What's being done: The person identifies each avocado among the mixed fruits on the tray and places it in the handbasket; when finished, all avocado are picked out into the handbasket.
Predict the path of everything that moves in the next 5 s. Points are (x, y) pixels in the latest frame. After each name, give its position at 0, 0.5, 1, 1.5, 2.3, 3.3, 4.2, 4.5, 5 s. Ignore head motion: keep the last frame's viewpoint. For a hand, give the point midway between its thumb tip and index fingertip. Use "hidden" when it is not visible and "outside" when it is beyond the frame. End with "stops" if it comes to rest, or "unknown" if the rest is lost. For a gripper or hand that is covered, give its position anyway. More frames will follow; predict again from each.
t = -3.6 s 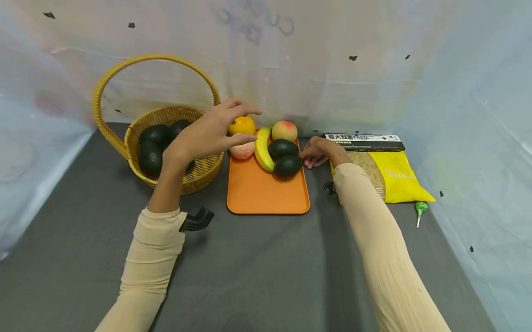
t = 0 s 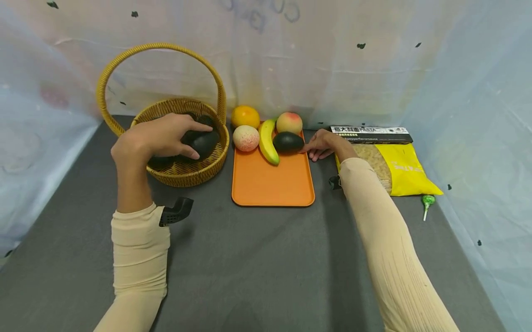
dark green avocado: (200, 144) (170, 161) (184, 164) stops
left hand: (203, 144) (174, 153) (182, 157) (188, 158) (178, 156) (261, 134) (289, 143) stops

